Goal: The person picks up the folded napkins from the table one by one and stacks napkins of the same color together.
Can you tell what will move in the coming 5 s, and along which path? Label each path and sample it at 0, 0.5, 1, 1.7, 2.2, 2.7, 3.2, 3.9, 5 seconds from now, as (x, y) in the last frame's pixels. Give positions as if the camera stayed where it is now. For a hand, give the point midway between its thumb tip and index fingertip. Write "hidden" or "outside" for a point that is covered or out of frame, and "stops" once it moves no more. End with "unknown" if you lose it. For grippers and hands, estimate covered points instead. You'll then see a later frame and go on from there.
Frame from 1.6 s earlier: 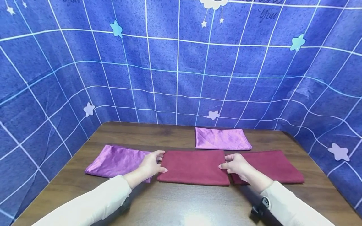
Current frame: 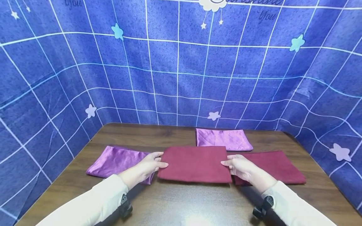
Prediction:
folded burgundy napkin: (195, 164) (196, 161) (196, 160) (195, 159) (195, 158) (198, 157) (200, 157) (206, 158) (212, 156)
left hand: (162, 159) (164, 161) (164, 158) (162, 155) (161, 155) (167, 160) (169, 159) (172, 161) (180, 159)
right hand: (216, 161) (217, 159) (220, 155) (221, 155) (222, 153) (224, 152) (226, 150) (231, 150) (239, 150)

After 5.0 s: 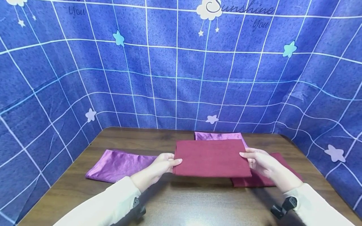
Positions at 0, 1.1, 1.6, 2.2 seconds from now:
folded burgundy napkin: (211, 158) (217, 157) (221, 158) (226, 159)
left hand: (179, 161) (186, 159) (189, 159) (193, 160)
right hand: (237, 152) (242, 151) (246, 153) (250, 153)

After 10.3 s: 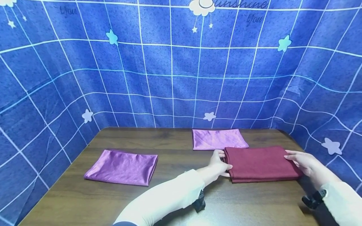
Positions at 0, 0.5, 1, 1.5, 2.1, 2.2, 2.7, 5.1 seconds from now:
left hand: (225, 160) (224, 160) (221, 156) (215, 152) (212, 149) (209, 147) (205, 145) (194, 139)

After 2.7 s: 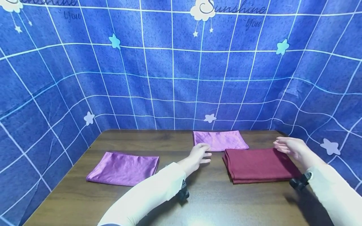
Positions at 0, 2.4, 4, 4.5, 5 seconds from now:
left hand: (205, 146) (195, 140) stops

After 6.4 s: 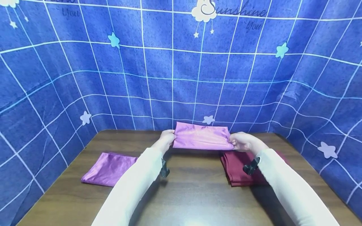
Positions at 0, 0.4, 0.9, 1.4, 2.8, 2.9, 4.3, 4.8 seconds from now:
folded purple satin napkin: (203, 137) (201, 137) (201, 136) (202, 136) (195, 136) (194, 136) (180, 141) (173, 143)
left hand: (173, 134) (170, 134) (170, 134) (171, 134) (162, 132) (162, 132) (146, 139) (140, 140)
right hand: (225, 140) (224, 141) (225, 141) (224, 140) (218, 140) (218, 141) (204, 145) (199, 146)

